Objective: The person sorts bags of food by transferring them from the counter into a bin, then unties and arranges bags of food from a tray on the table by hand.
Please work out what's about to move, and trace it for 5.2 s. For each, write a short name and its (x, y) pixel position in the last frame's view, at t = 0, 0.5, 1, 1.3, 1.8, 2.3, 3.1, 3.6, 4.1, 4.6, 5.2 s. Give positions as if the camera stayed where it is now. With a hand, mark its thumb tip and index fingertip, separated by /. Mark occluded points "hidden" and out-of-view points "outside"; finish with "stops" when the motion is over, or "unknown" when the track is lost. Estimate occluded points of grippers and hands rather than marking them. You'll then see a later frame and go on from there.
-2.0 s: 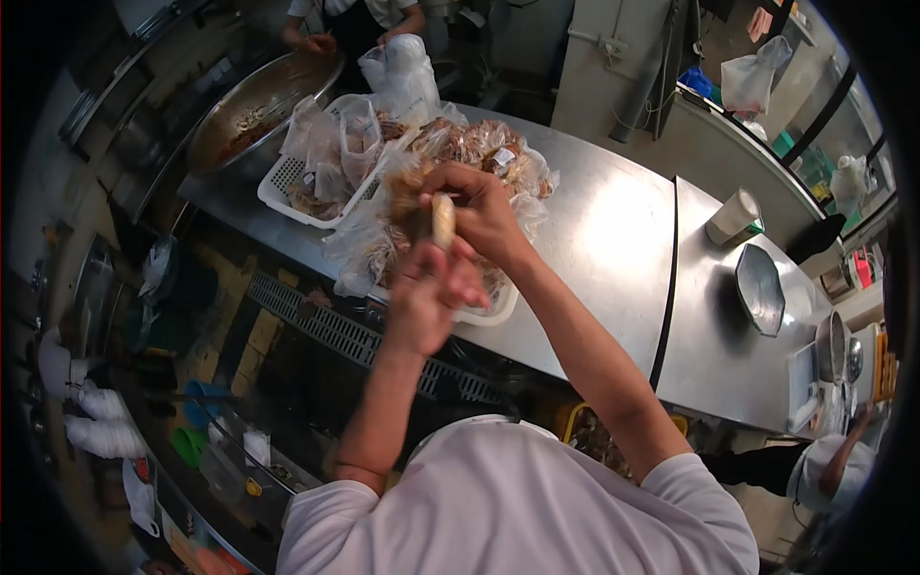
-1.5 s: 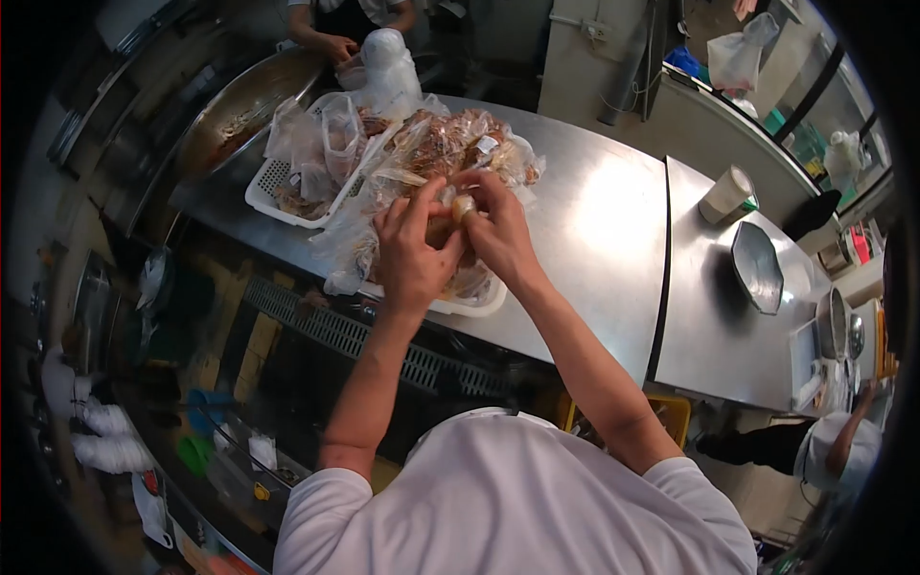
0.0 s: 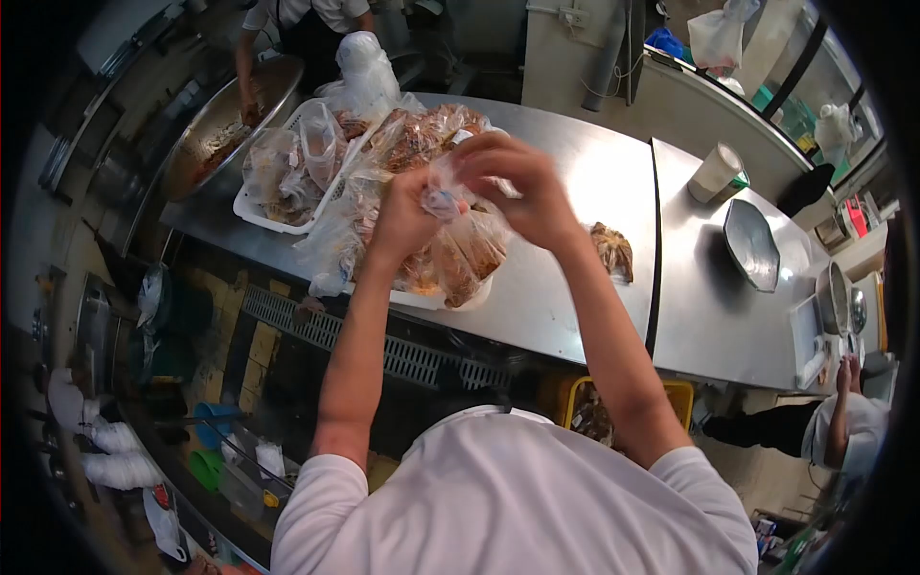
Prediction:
clear bag of brown meat: (463, 252) (489, 222) (491, 264) (530, 258) (448, 240) (527, 255) (578, 269) (593, 267) stops
clear bag of brown meat: hidden hidden hidden hidden hidden hidden hidden (390, 152) (483, 211) (490, 211) (490, 238)
left hand: (468, 205)/(458, 190) (466, 184)/(416, 130) (406, 163)/(421, 185) (484, 196)/(465, 159) (505, 235)/(510, 239) (517, 228)/(514, 197) (431, 183)/(418, 165) (348, 63)/(343, 64) (463, 167)/(462, 143) (481, 154)/(457, 121) (477, 168)/(481, 173)
right hand: (465, 203)/(458, 177) (504, 191)/(501, 174) (453, 228)/(458, 235) (483, 208)/(492, 219) (483, 205)/(480, 215) (525, 223)/(524, 218) (604, 250)/(620, 231) (427, 126)/(427, 123) (464, 142)/(462, 144) (498, 189)/(495, 185) (475, 212)/(468, 210)

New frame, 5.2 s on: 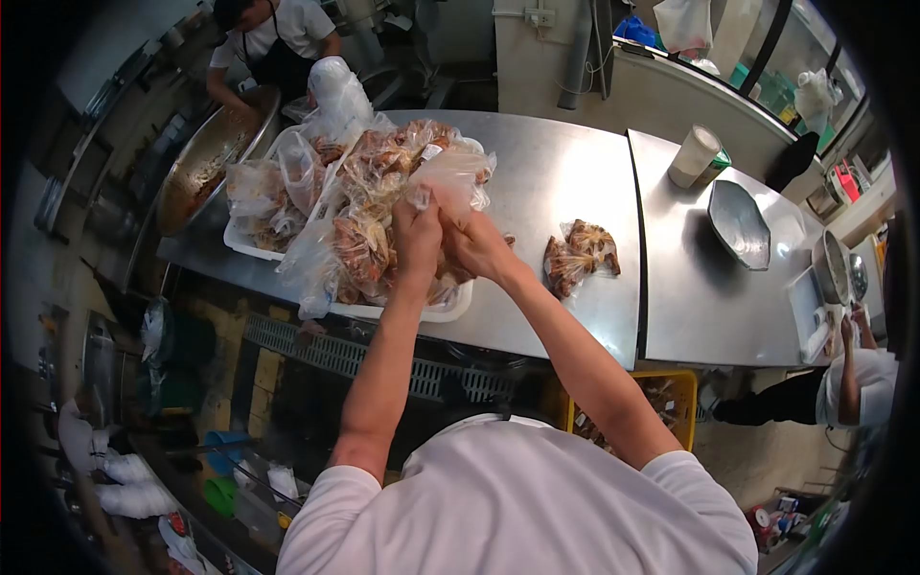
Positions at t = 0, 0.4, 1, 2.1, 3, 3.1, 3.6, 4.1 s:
clear bag of brown meat: (457, 247) (458, 257) (461, 244) (481, 230) (551, 284) (557, 286) (583, 274) (595, 275)
left hand: (436, 181)/(443, 185) (393, 145)/(410, 169) (445, 226)/(448, 235) (474, 217)/(465, 195) (552, 252)/(553, 244) (561, 252)/(560, 248) (374, 242)/(344, 203) (319, 175)/(306, 160)
right hand: (440, 224)/(434, 223) (440, 220)/(434, 218) (466, 218)/(467, 203) (471, 199)/(482, 185) (562, 251)/(581, 244) (573, 266)/(592, 252) (570, 254)/(594, 218) (319, 231)/(319, 180)

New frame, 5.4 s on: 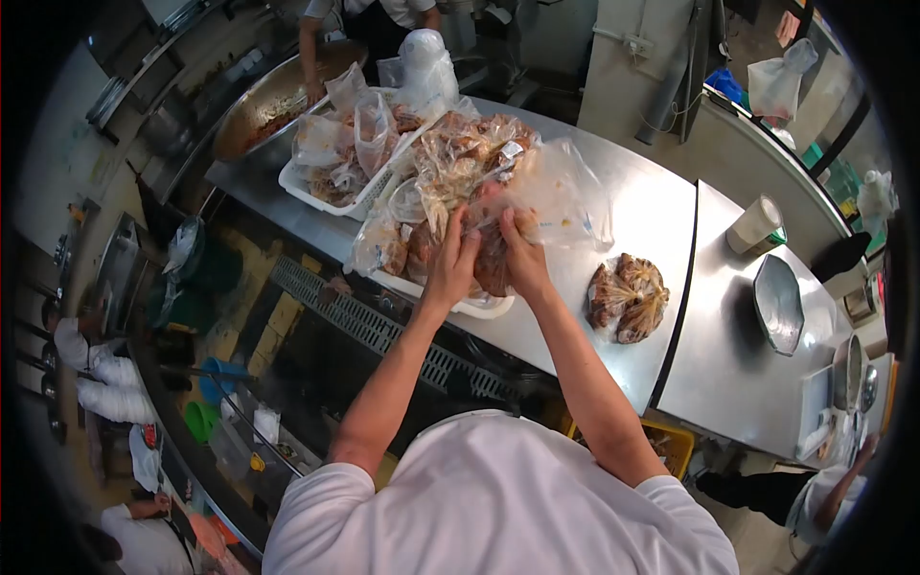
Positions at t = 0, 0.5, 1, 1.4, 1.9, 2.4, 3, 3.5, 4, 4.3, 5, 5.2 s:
clear bag of brown meat: (496, 244) (472, 279) (502, 261) (492, 270) (515, 267) (592, 330) (659, 291) stops
clear bag of brown meat: hidden hidden hidden hidden (389, 245) (389, 245) (382, 233) (477, 269) (493, 234) (510, 246) (520, 280) (512, 244)
left hand: (486, 233)/(459, 192) (385, 186)/(406, 204) (482, 267)/(481, 260) (469, 235)/(470, 205) (519, 246)/(512, 231) (606, 332)/(601, 324) (383, 185)/(374, 178) (457, 260)/(443, 237) (508, 202)/(486, 205) (500, 227)/(478, 182) (484, 257)/(494, 223) (485, 256)/(481, 243)
right hand: (504, 213)/(495, 204) (461, 265)/(461, 261) (509, 237)/(503, 230) (490, 238)/(491, 239) (529, 259)/(526, 256) (586, 315)/(596, 316) (416, 257)/(428, 191) (483, 204)/(480, 199) (492, 235)/(504, 212) (530, 198)/(510, 207) (494, 250)/(501, 249) (521, 238)/(528, 229)

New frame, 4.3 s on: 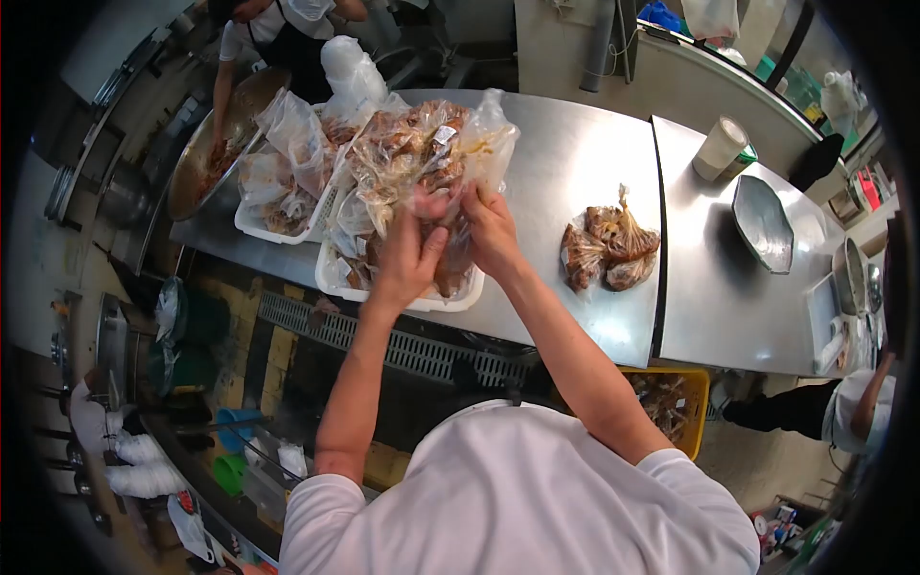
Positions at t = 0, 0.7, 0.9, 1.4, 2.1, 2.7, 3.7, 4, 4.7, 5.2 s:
clear bag of brown meat: (454, 237) (480, 265) (463, 232) (457, 252) (523, 277) (604, 235) stops
clear bag of brown meat: hidden hidden hidden hidden hidden (454, 216) (441, 212) (454, 230) (448, 227) (465, 258)
left hand: (434, 222)/(403, 182) (434, 253)/(434, 218) (433, 254)/(427, 240) (449, 233)/(445, 202) (529, 266)/(524, 252) (437, 209)/(442, 191) (393, 197)/(389, 186) (438, 212)/(450, 190) (474, 233)/(475, 207) (491, 241)/(474, 218)
right hand: (463, 183)/(444, 198) (441, 244)/(449, 241) (467, 225)/(471, 214) (456, 211)/(457, 209) (529, 266)/(532, 253) (559, 247)/(572, 212) (487, 187)/(477, 175) (460, 207)/(460, 176) (459, 236)/(455, 230) (474, 245)/(473, 245)

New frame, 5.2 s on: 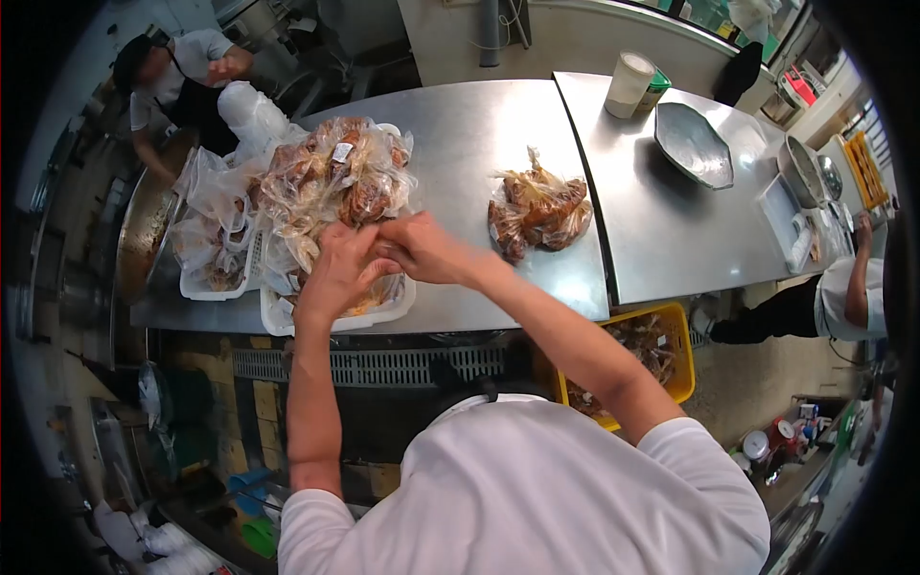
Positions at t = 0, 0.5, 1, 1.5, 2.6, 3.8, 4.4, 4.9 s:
clear bag of brown meat: (506, 230) (506, 230) (506, 230) (506, 230) (506, 230) (506, 230) (547, 245) (537, 249)
clear bag of brown meat: (565, 230) (565, 230) (565, 230) (565, 230) (565, 230) (584, 255) (623, 303) (659, 377)
clear bag of brown meat: (563, 194) (563, 194) (563, 194) (563, 194) (563, 194) (572, 238) (608, 282) (646, 354)
clear bag of brown meat: (530, 204) (530, 204) (530, 204) (530, 204) (530, 204) (530, 204) (567, 261) (564, 248)
clear bag of brown meat: (377, 266) (321, 243) (376, 284) (403, 262) (452, 243) (491, 266) (528, 279) (533, 286)
left hand: (393, 243)/(369, 226) (387, 278)/(422, 271) (368, 250)/(367, 232) (401, 242)/(391, 226) (454, 225)/(442, 225) (505, 269)/(500, 241) (553, 282)/(555, 255) (547, 262)/(559, 237)
right hand: (381, 252)/(382, 251) (345, 227)/(349, 237) (385, 232)/(379, 228) (405, 236)/(407, 235) (479, 243)/(479, 226) (577, 267)/(599, 236) (620, 300)/(629, 283) (646, 382)/(656, 361)

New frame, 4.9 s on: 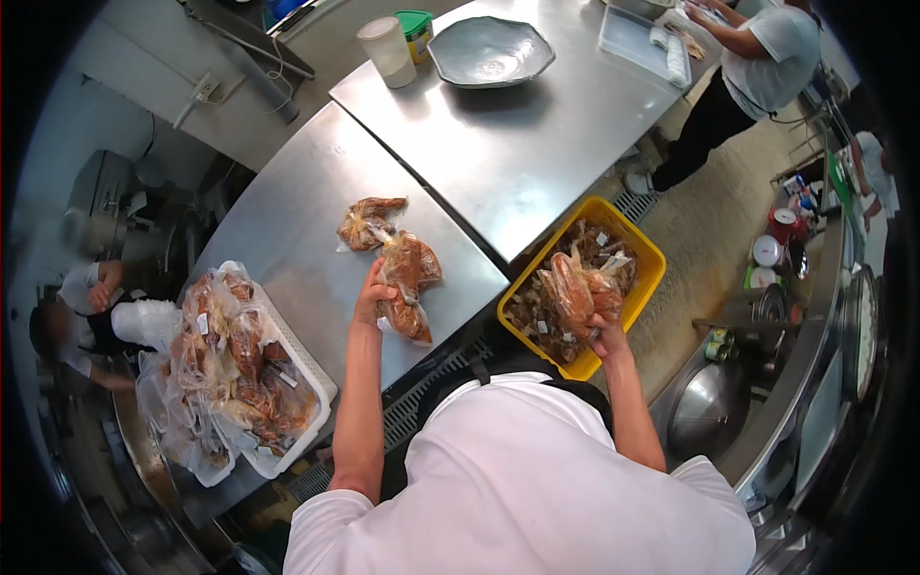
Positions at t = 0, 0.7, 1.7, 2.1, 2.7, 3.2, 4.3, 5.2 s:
clear bag of brown meat: hidden hidden (230, 396) (194, 417) (210, 436) (221, 420) (275, 415) (268, 402)
left hand: (397, 294)/(398, 257) (538, 327)/(548, 295) (191, 383)/(182, 390) (154, 394)/(153, 394) (192, 437)/(190, 440) (202, 404)/(201, 403) (273, 414)/(265, 407) (259, 392)/(237, 391)
right hand: (585, 319)/(584, 289) (608, 342)/(615, 318) (213, 422)/(204, 421) (178, 402)/(169, 392) (196, 408)/(187, 392) (205, 425)/(187, 402) (267, 411)/(266, 398) (256, 378)/(250, 375)

